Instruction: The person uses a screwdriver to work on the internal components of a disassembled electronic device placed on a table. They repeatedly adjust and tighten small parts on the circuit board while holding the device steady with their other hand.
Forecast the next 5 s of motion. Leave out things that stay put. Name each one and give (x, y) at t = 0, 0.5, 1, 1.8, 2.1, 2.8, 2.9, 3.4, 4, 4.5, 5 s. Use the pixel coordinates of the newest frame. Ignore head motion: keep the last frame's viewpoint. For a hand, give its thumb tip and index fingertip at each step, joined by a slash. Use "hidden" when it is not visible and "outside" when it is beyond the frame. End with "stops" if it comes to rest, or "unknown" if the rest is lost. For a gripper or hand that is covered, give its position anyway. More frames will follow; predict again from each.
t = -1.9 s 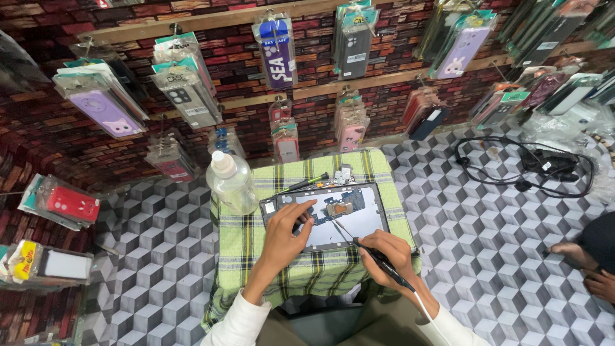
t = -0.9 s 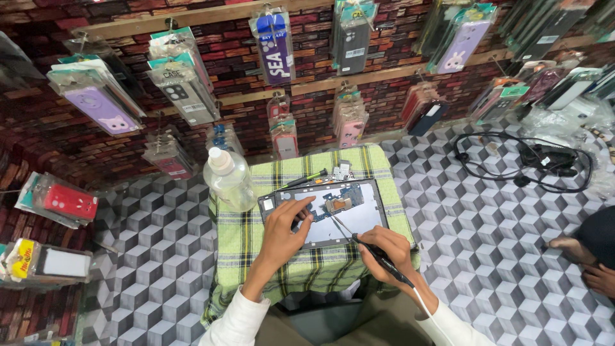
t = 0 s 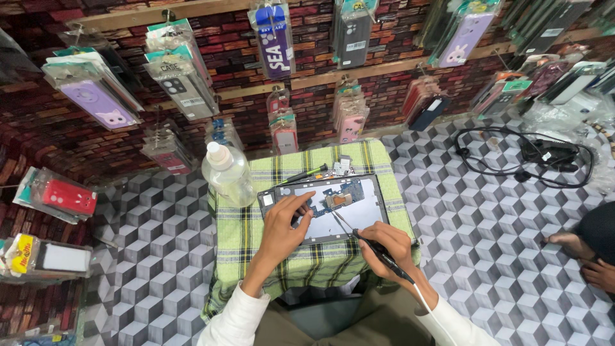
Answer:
right hand: (363, 240)/(364, 235) (363, 240)/(363, 234) (362, 240)/(363, 234) (363, 239)/(363, 234) (363, 239)/(362, 233) (361, 238)/(362, 232) (360, 239)/(362, 232) (351, 245)/(349, 233) stops

